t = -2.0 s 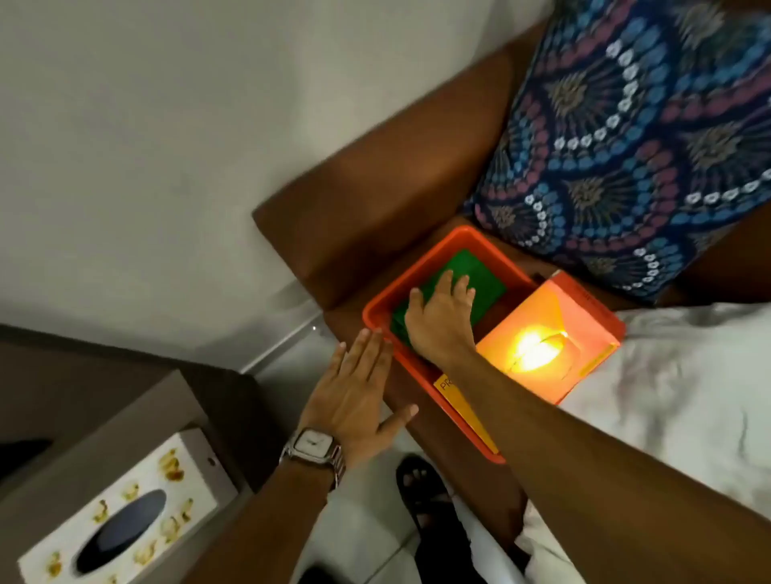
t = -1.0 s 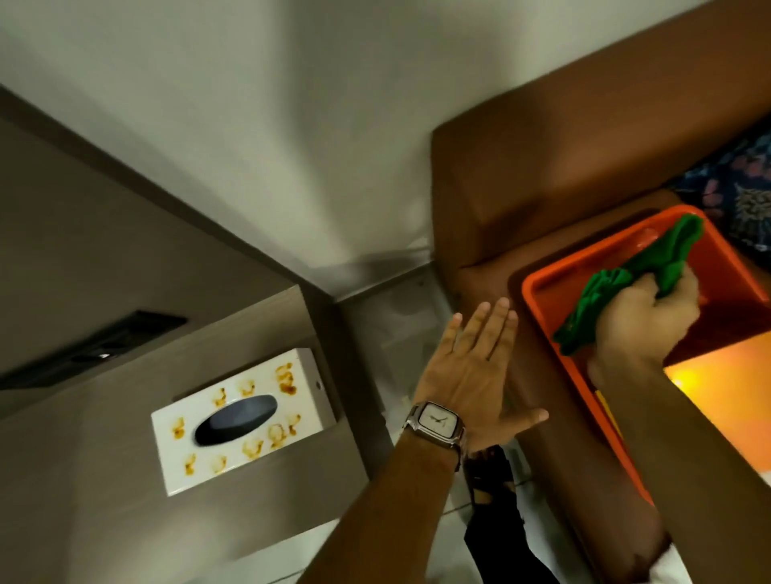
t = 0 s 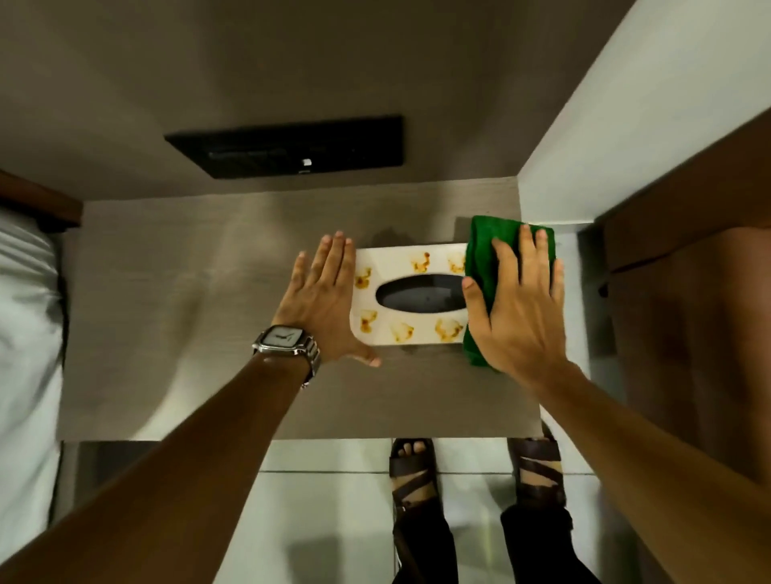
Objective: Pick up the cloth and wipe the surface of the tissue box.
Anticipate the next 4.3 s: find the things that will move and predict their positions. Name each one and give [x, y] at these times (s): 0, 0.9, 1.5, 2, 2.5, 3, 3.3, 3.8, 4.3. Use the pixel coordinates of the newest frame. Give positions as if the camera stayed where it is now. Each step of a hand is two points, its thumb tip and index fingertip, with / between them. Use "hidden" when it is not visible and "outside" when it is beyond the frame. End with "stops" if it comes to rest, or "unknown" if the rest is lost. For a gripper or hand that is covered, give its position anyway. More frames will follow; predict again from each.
green cloth: [492, 265] [481, 259] [465, 235] [449, 235] [431, 246] [433, 257] [460, 240] [441, 248] [346, 264]
left hand: [387, 358]/[347, 236] [373, 350]/[348, 239] [372, 352]/[351, 241] [371, 354]/[353, 242] [376, 352]/[351, 241] [371, 353]/[350, 243] [370, 356]/[350, 245] [519, 256]/[473, 213] [378, 292]/[356, 245]
right hand: [471, 278]/[498, 246] [466, 304]/[480, 257] [433, 255]/[464, 214] [424, 250]/[453, 210] [405, 280]/[428, 233] [420, 306]/[433, 256] [432, 270]/[465, 223] [531, 243]/[514, 223] [495, 239]/[503, 204]

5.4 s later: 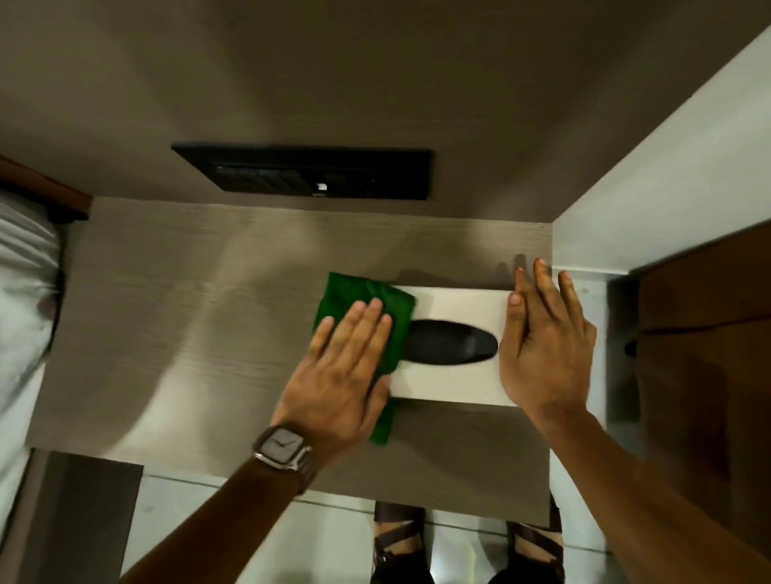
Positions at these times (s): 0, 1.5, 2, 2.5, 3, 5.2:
green cloth: [365, 313] [388, 286] [418, 305] [425, 301] [425, 303] outside
left hand: [389, 374]/[380, 317] [434, 311]/[402, 258] [446, 362]/[436, 304] [468, 343]/[448, 285] [352, 302]/[338, 263] [587, 367]/[567, 291]
right hand: [515, 294]/[525, 263] [519, 292]/[527, 261] [519, 294]/[527, 262] [523, 295]/[529, 261] [382, 318]/[401, 268] outside

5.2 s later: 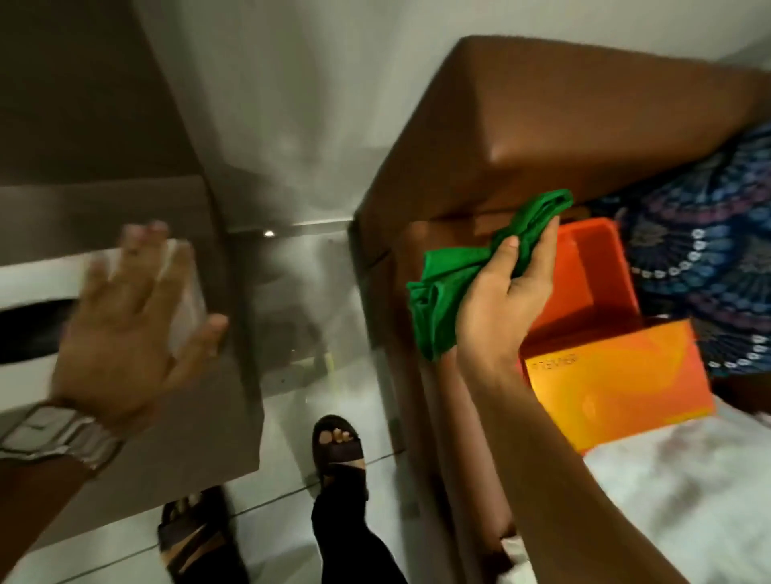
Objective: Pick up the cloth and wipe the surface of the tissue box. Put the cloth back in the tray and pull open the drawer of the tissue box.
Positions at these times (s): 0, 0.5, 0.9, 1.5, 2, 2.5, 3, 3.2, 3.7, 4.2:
green cloth: [472, 271] [523, 279] [541, 266] hidden hidden hidden hidden hidden hidden hidden
white tissue box cover: [42, 328] [42, 328] [42, 328] [42, 328] [49, 324] [43, 323] [30, 318] [26, 319] [45, 436] [64, 452]
left hand: [208, 311]/[169, 238] [494, 350]/[475, 280] [504, 352]/[477, 277] [234, 304]/[192, 240] outside outside outside outside outside outside
right hand: [512, 246]/[549, 226] [565, 254]/[592, 251] [535, 251]/[569, 257] [308, 246]/[331, 222] [118, 305]/[198, 295] [122, 300]/[189, 295] [111, 299]/[186, 286] [109, 297]/[173, 283] [130, 407]/[207, 371] [124, 426]/[217, 389]

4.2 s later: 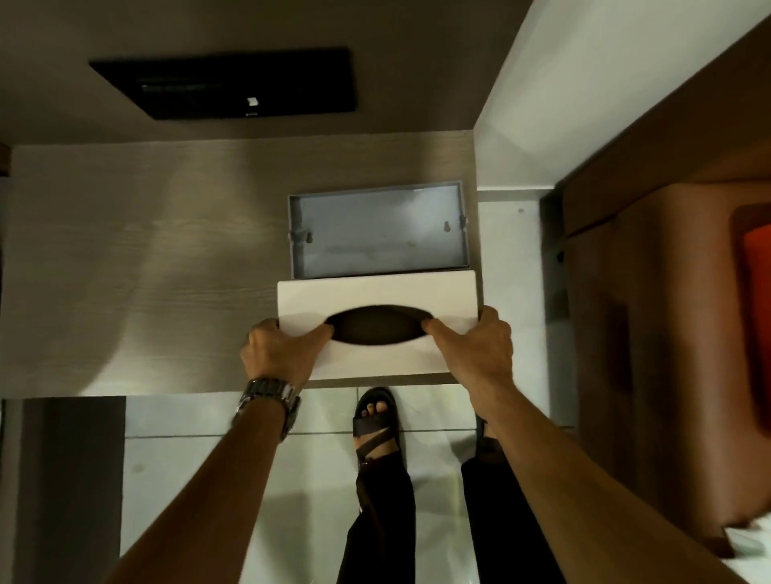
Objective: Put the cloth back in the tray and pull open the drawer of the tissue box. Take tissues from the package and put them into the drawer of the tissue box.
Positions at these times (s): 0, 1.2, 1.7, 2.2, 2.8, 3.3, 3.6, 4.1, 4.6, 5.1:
left hand: [333, 321]/[302, 326] outside outside outside outside outside outside outside outside outside
right hand: [421, 315]/[468, 309] outside outside outside outside outside outside outside outside outside

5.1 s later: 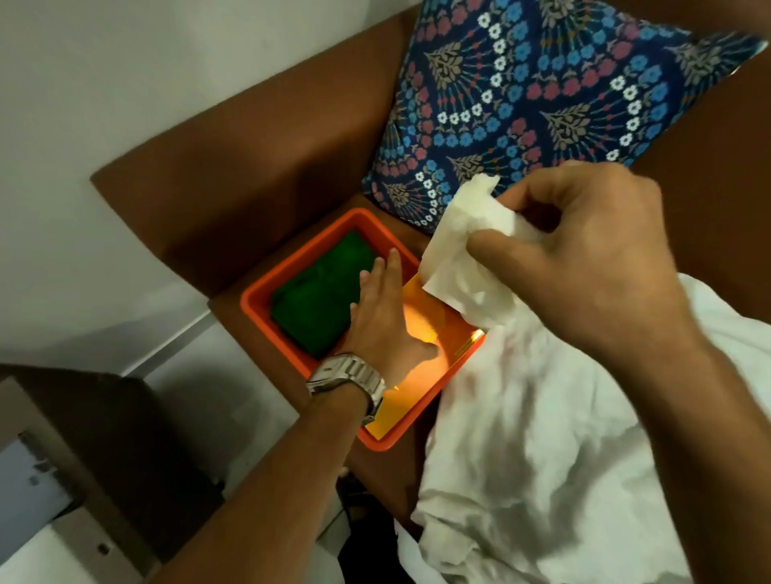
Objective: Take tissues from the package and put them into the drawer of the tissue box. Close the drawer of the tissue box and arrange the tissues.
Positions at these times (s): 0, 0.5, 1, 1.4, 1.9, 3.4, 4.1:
white tissue box cover: [60, 556] [60, 556] [60, 556] [60, 556] [60, 556] outside outside
stack of white tissues: [472, 259] [57, 500] outside outside outside outside outside
left hand: [437, 349]/[395, 250] [69, 346]/[187, 354] outside outside outside outside outside
right hand: [470, 227]/[487, 226] [100, 413]/[100, 421] outside outside outside outside outside

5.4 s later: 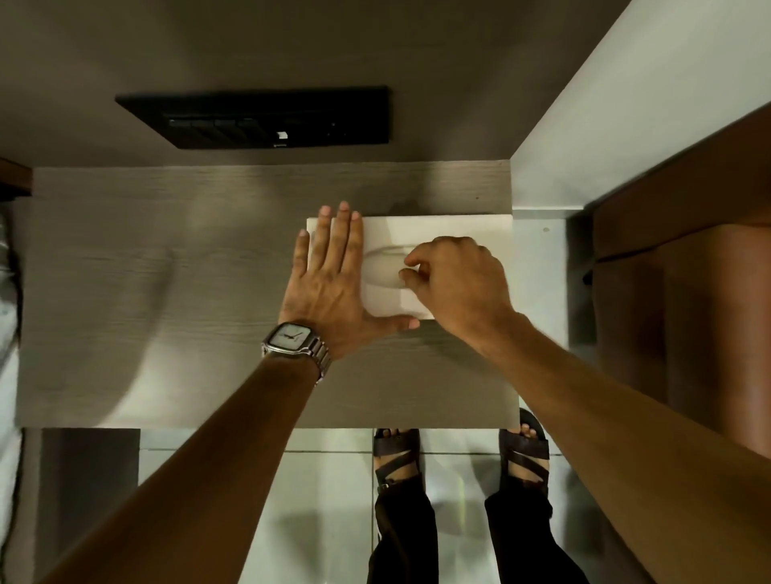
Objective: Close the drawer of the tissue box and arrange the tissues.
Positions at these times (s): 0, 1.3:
left hand: [418, 319]/[349, 217] [400, 327]/[348, 216]

